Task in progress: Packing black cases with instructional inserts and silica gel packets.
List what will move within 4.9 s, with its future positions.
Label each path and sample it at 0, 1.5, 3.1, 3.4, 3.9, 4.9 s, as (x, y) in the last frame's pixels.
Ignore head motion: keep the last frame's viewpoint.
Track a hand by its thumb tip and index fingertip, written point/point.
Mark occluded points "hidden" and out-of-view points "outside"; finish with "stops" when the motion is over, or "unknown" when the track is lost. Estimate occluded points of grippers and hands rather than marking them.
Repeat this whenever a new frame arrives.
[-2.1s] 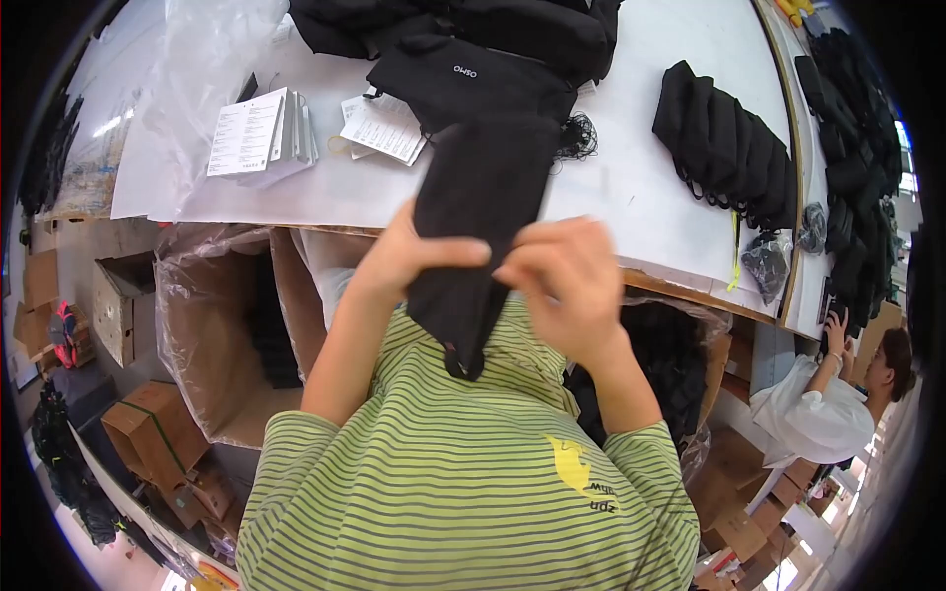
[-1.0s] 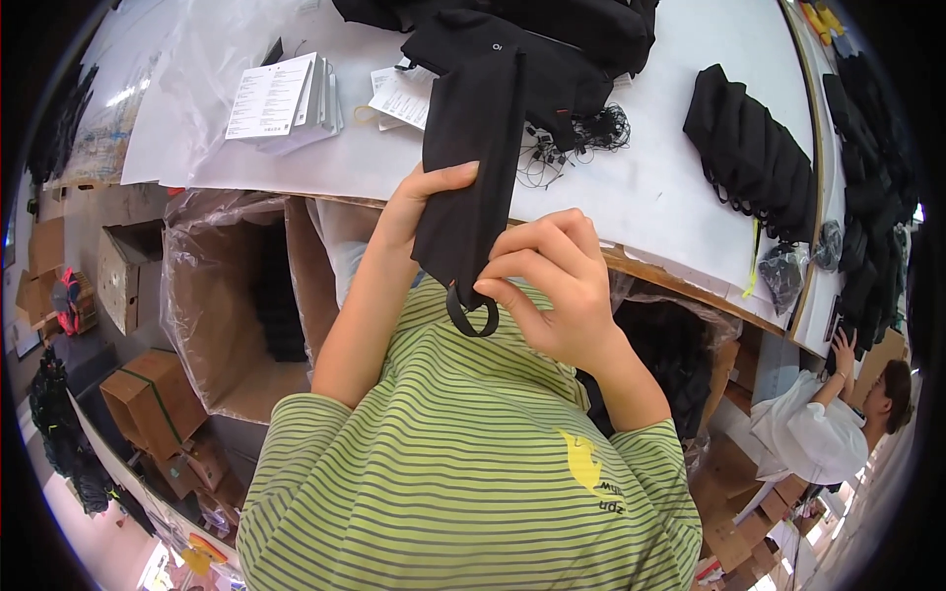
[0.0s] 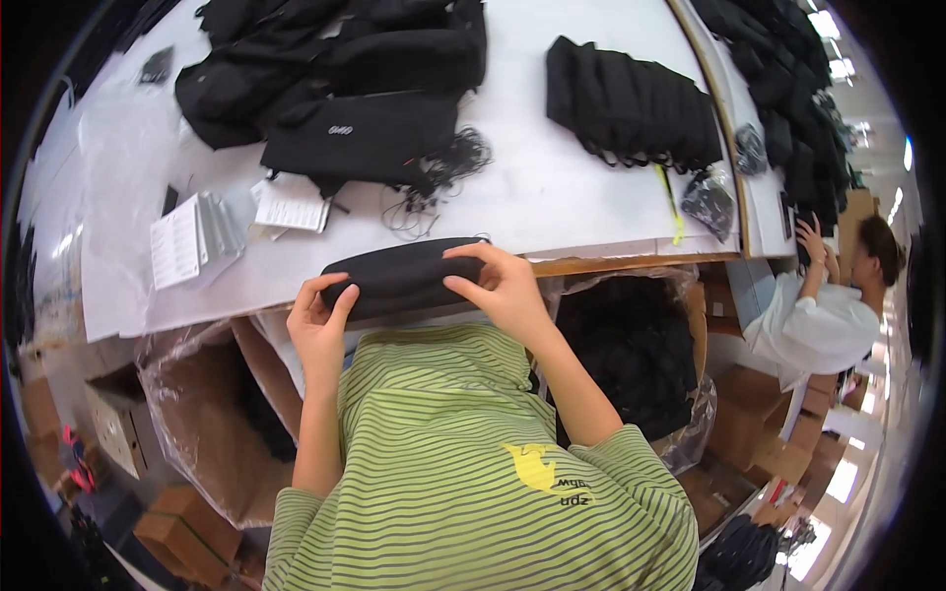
black and white instruction tag: hidden hidden (269, 202) (269, 183) (309, 210) (366, 298)
thin black tag string: hidden hidden (541, 198) (554, 179) (516, 196) (431, 256)
left hand: (353, 290)/(339, 271) (248, 271)/(227, 257) (278, 203)/(259, 197) (271, 197)/(258, 198) (290, 236)/(277, 224) (381, 277)/(378, 255)
right hand: (451, 284)/(453, 261) (551, 150)/(554, 141) (569, 220)/(576, 213) (598, 166)/(599, 163) (516, 168)/(522, 167) (437, 254)/(418, 245)

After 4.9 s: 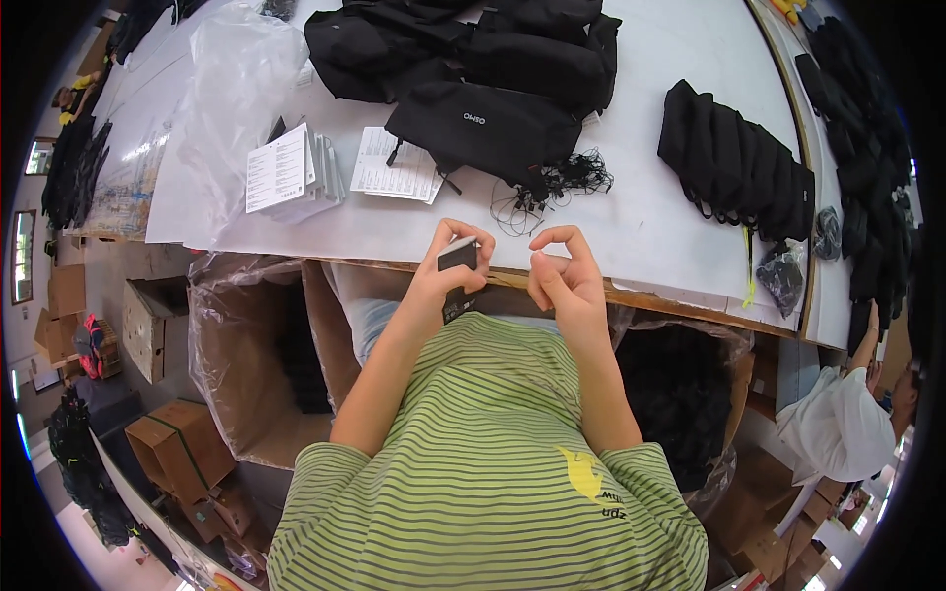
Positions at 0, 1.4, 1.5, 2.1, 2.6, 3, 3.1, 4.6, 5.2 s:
black and white instruction tag: (460, 276) (483, 292) (484, 288) (477, 286) (474, 276) (478, 278) (472, 277) (471, 273) (479, 277)
thin black tag string: (534, 253) hidden hidden hidden hidden hidden hidden (504, 267) (507, 263)
left hand: (481, 260)/(481, 239) (515, 311)/(501, 295) (515, 304)/(503, 289) (512, 297)/(497, 283) (501, 272)/(494, 262) (503, 287)/(511, 270) (501, 285)/(506, 272) (497, 268)/(485, 256) (493, 277)/(494, 263)
right hand: (541, 252)/(523, 240) (510, 306)/(492, 237) (509, 300)/(494, 235) (513, 293)/(507, 224) (518, 278)/(520, 238) (506, 293)/(521, 209) (506, 293)/(518, 209) (512, 277)/(516, 250) (508, 274)/(516, 270)

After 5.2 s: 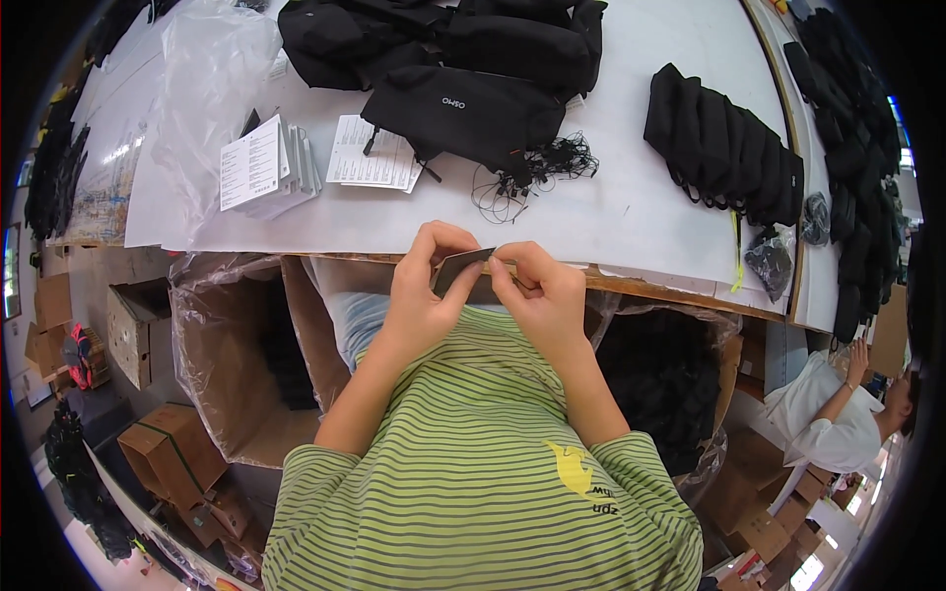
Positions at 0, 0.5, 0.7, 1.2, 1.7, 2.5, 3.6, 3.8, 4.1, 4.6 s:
black zippered case: (463, 117) (463, 117) (463, 117) (463, 117) (451, 127) (434, 151) (436, 153) (434, 153) (436, 156) (432, 174)
black and white instruction tag: (463, 267) (473, 296) (474, 289) (526, 243) (545, 228) (494, 249) (514, 220) (513, 216) (509, 231) (514, 229)
thin black tag string: (492, 253) (504, 267) (493, 270) (537, 226) (525, 215) (470, 231) (507, 259) (509, 258) hidden hidden
left hand: (478, 267)/(479, 252) (471, 276)/(472, 275) (485, 273)/(486, 269) (525, 204)/(522, 200) (486, 211)/(479, 200) (432, 223)/(431, 220) (495, 260)/(493, 265) (496, 259)/(491, 265) (499, 265)/(488, 264) (508, 299)/(499, 292)
right hand: (493, 264)/(501, 259) (503, 270)/(510, 264) (500, 277)/(507, 269) (538, 252)/(533, 253) (536, 227)/(536, 227) (523, 240)/(532, 226) (515, 248)/(523, 232) (515, 248)/(524, 232) (510, 252)/(522, 235) (477, 227)/(487, 194)

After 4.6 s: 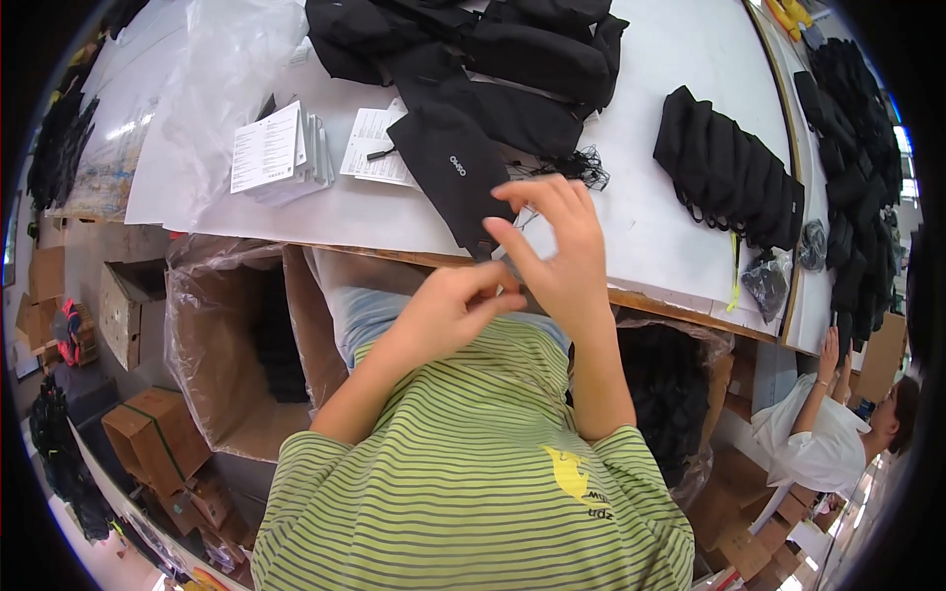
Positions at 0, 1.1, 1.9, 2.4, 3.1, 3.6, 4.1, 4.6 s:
black zippered case: (455, 174) (471, 247) (473, 271) (462, 316) (476, 320) (487, 322) (484, 319) (474, 307)
black and white instruction tag: (528, 236) hidden (523, 331) (526, 345) (595, 240) (598, 227) hidden hidden
left hand: (517, 304)/(509, 297) (442, 269)/(458, 243) (443, 305)/(453, 289) (442, 341)/(447, 318) (459, 336)/(440, 317) (460, 339)/(448, 318) (479, 329)/(470, 311) (303, 64)/(313, 55)
right hand: (494, 231)/(506, 200) (525, 250)/(530, 247) (526, 262)/(517, 256) (520, 368)/(515, 340) (607, 244)/(582, 238) (599, 234)/(596, 268) (507, 340)/(516, 318) (510, 340)/(530, 324)

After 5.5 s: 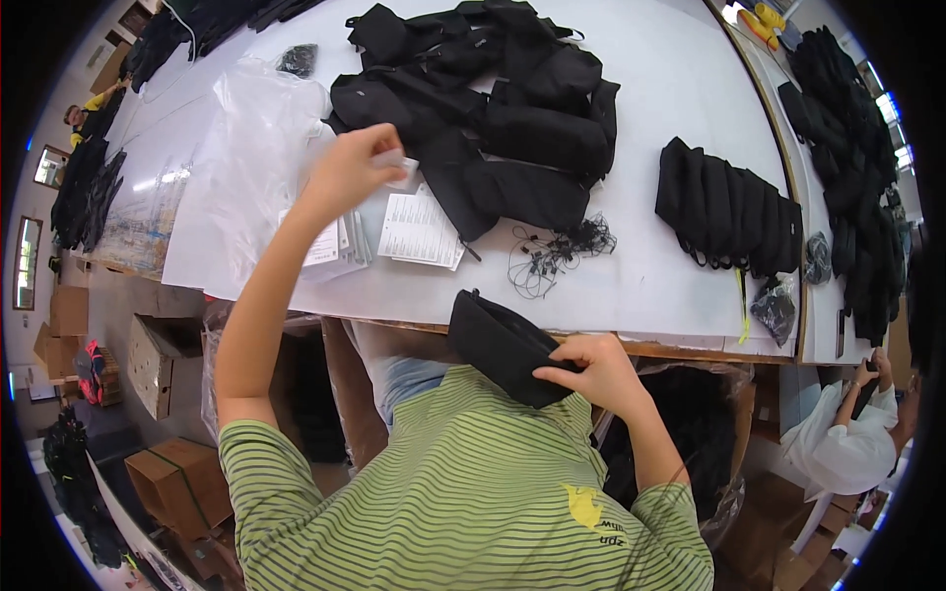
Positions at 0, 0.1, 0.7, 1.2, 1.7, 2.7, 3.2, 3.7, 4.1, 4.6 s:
black zippered case: (511, 349) (506, 349) (535, 308) (469, 292) (479, 278) (527, 321) (503, 297) (534, 284) (637, 253) (746, 201)
white silica gel packet: (396, 170) (456, 206) (529, 285) hidden hidden hidden hidden hidden hidden hidden
white silica gel packet: (396, 170) (456, 205) (540, 255) stops
left hand: (402, 175)/(393, 159) (454, 208)/(444, 189) (489, 285)/(494, 271) (485, 315)/(490, 261) (496, 296)/(484, 265) (521, 312)/(525, 306) (480, 274)/(496, 273) (487, 298)/(487, 268) (395, 268)/(393, 248) (398, 259)/(387, 239)
right hand: (540, 376)/(553, 361) (535, 375)/(547, 361) (564, 347)/(572, 332) (533, 344)/(543, 327) (587, 309)/(578, 311) (563, 303)/(570, 296) (524, 374)/(531, 361) (521, 354)/(533, 296) (656, 299)/(659, 274) (725, 214)/(753, 205)

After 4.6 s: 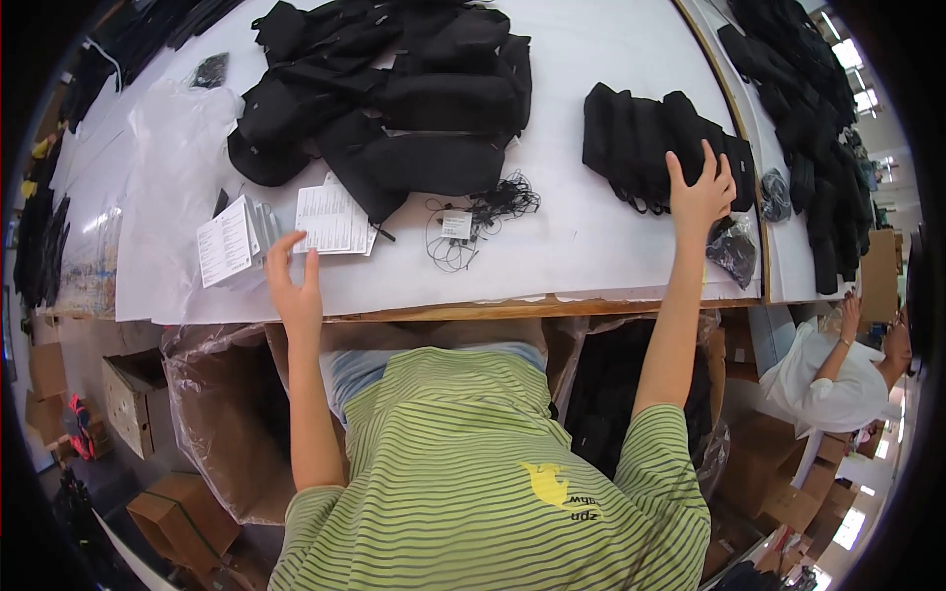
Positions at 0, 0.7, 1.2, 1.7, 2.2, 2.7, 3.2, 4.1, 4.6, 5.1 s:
black zippered case: (448, 103) (448, 103) (448, 103) (448, 103) (448, 103) (448, 103) (448, 103) (452, 90) (440, 198) (433, 214)
black and white instruction tag: hidden (323, 224) (361, 250) (414, 259) (417, 273) (406, 279) (450, 277) (505, 227) hidden hidden
thin black tag string: hidden hidden (487, 196) (433, 244) (434, 248) (423, 250) (452, 239) (511, 245) hidden hidden
left hand: (316, 252)/(303, 234) (329, 239)/(301, 218) (323, 267)/(336, 252) (420, 265)/(410, 239) (424, 274)/(418, 250) (418, 277)/(414, 256) (441, 252)/(441, 248) (391, 104)/(378, 104) (433, 272)/(441, 254) (423, 289)/(419, 283)
right hand: (664, 155)/(696, 144) (523, 181)/(529, 181) (493, 188)/(490, 156) (436, 250)/(442, 209) (444, 263)/(438, 209) (438, 249)/(434, 218) (456, 244)/(459, 243) (534, 213)/(531, 215) (453, 279)/(454, 271) (449, 298)/(446, 285)

